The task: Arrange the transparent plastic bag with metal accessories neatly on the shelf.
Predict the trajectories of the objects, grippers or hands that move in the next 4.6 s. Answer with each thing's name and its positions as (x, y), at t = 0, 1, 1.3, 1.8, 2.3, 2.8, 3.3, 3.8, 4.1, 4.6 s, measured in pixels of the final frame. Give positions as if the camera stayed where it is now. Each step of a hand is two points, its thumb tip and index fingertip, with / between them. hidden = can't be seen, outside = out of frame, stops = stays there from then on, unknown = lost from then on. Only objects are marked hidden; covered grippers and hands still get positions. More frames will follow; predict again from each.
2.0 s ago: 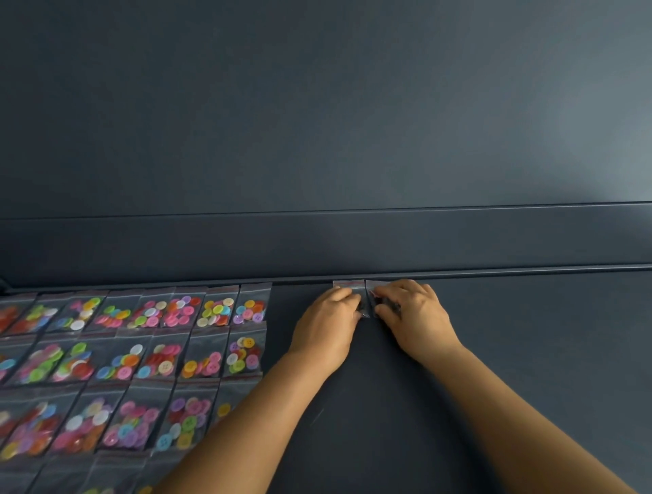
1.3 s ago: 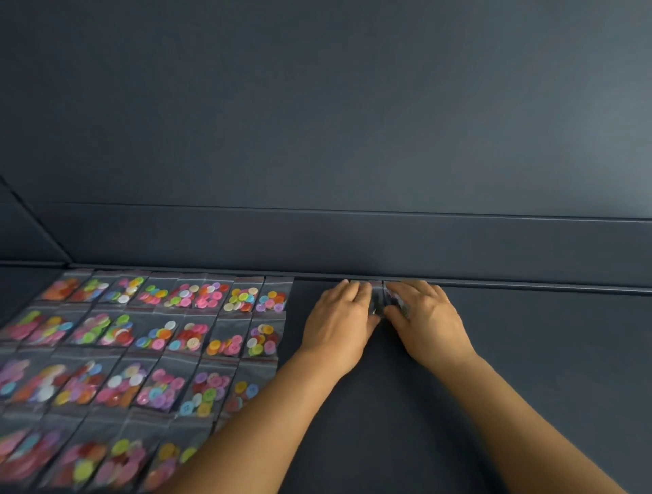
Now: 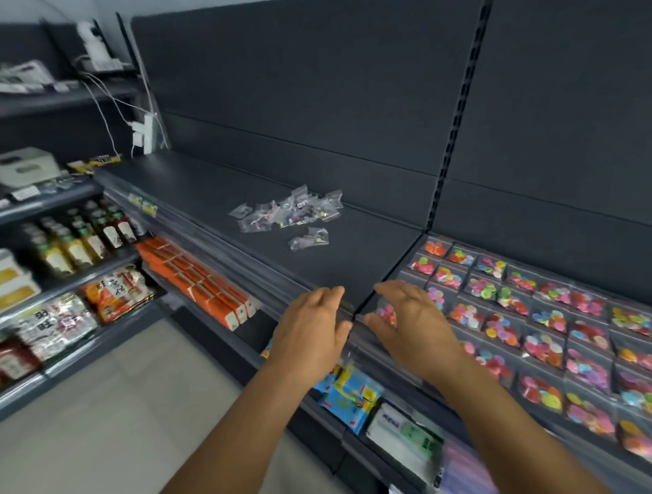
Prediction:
clear zip bag of metal accessories: (301, 242) (301, 242) (307, 242) (311, 236) (413, 268) outside outside outside outside outside
clear zip bag of metal accessories: (318, 237) (318, 237) (324, 241) (339, 230) (439, 280) outside outside outside outside outside
left hand: (350, 311)/(340, 273) (303, 239)/(298, 224) (301, 244)/(301, 237) (317, 234)/(317, 242) (420, 259)/(420, 267) outside outside outside outside outside
right hand: (365, 312)/(374, 278) (317, 235)/(310, 214) (322, 239)/(315, 233) (339, 226)/(338, 228) (440, 269)/(439, 275) outside outside outside outside outside

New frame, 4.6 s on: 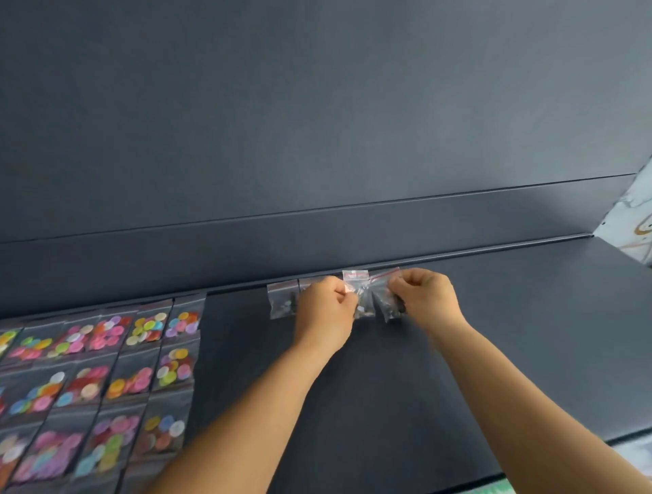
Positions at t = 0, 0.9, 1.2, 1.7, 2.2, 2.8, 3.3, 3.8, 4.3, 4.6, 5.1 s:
clear zip bag of metal accessories: (358, 292) (348, 285) (347, 282) (346, 289) stops
clear zip bag of metal accessories: (387, 295) (377, 284) stops
left hand: (350, 292)/(353, 295) (348, 302)/(358, 296) (343, 301)/(354, 297) (331, 309)/(318, 279) (103, 431)/(77, 371) outside outside outside outside outside outside
right hand: (396, 286)/(392, 297) (382, 295)/(372, 294) (379, 290)/(366, 287) (339, 304)/(336, 276) (104, 428)/(118, 361) outside outside outside outside outside outside

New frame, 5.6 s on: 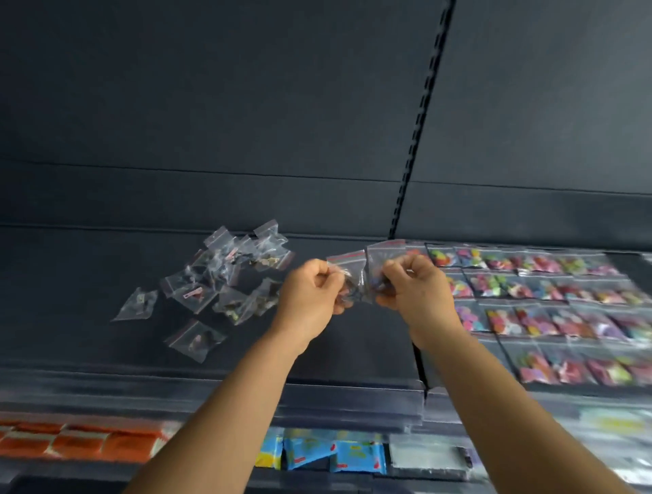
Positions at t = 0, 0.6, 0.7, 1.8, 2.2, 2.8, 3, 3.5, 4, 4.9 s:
clear zip bag of metal accessories: (348, 277) (634, 306) outside outside outside stops
clear zip bag of metal accessories: (385, 267) outside outside outside outside outside outside outside stops
left hand: (339, 271)/(344, 278) outside/(648, 305) outside outside outside outside outside outside (585, 325)/(553, 284) (308, 348)/(272, 309)
right hand: (386, 262)/(387, 272) outside outside outside outside outside outside outside (600, 330)/(574, 282) (327, 348)/(312, 300)

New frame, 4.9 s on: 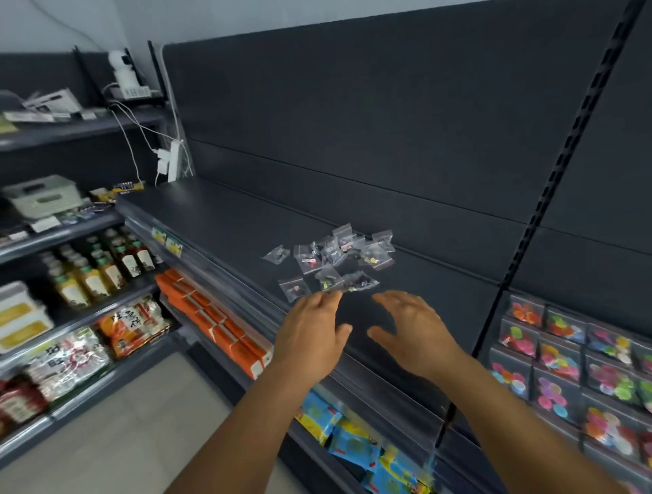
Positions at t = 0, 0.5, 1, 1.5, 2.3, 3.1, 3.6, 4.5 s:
clear zip bag of metal accessories: (294, 289) (294, 289) (307, 283) (312, 275) (475, 345) outside outside outside
clear zip bag of metal accessories: (329, 279) (329, 279) (324, 279) (333, 271) (503, 363) outside hidden hidden
left hand: (350, 317)/(338, 278) (314, 284)/(313, 277) (306, 275)/(300, 278) (305, 271)/(308, 266) (487, 348)/(486, 346) outside outside outside
right hand: (365, 326)/(373, 288) (336, 280)/(334, 264) (327, 279)/(333, 274) (347, 265)/(339, 264) (521, 344)/(515, 340) outside unknown

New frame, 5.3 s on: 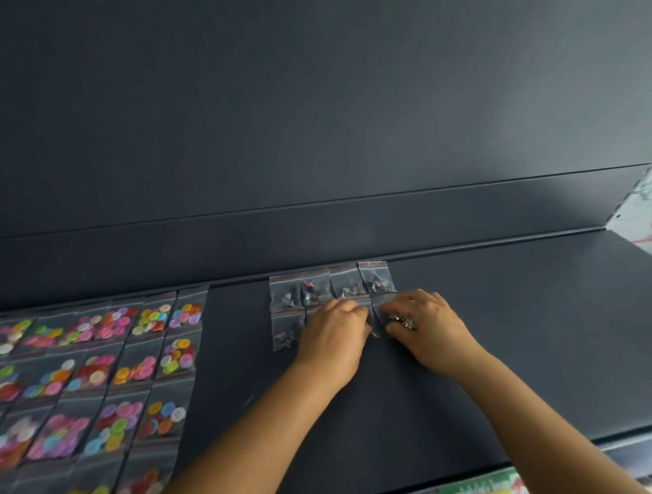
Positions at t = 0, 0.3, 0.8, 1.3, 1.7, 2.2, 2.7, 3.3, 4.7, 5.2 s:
left hand: (369, 316)/(367, 308) (370, 320)/(364, 310) (356, 321)/(344, 286) (153, 398)/(125, 341) outside outside outside outside outside outside
right hand: (388, 322)/(380, 313) (385, 318)/(377, 302) (354, 321)/(354, 287) (154, 402)/(160, 332) outside outside outside outside outside outside

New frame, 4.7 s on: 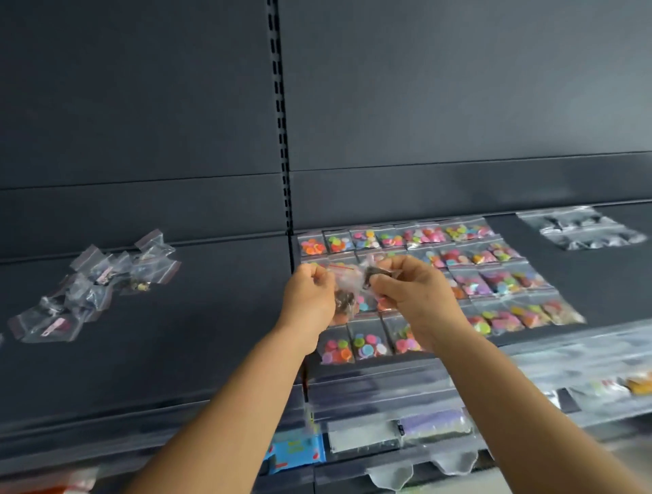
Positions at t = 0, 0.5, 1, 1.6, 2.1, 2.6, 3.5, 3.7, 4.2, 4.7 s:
clear zip bag of metal accessories: (344, 292) (523, 286) (589, 264) (585, 241) (603, 238) (604, 263) (606, 260) stops
clear zip bag of metal accessories: (375, 275) (603, 277) outside (640, 225) outside outside outside outside outside outside
left hand: (328, 268)/(332, 274) (538, 282)/(533, 277) (604, 257)/(600, 254) (595, 225)/(592, 226) (599, 218)/(597, 222) (595, 243)/(587, 242) (610, 258)/(596, 256) (611, 259)/(597, 256) (591, 254)/(569, 230) (472, 298)/(442, 263)
right hand: (370, 282)/(373, 275) (559, 275)/(575, 270) (624, 261)/(628, 259) (616, 231)/(622, 226) (642, 210)/(651, 212) (619, 250)/(610, 247) (623, 260)/(611, 255) (623, 259)/(612, 258) (598, 261)/(578, 233) (478, 302)/(457, 255)

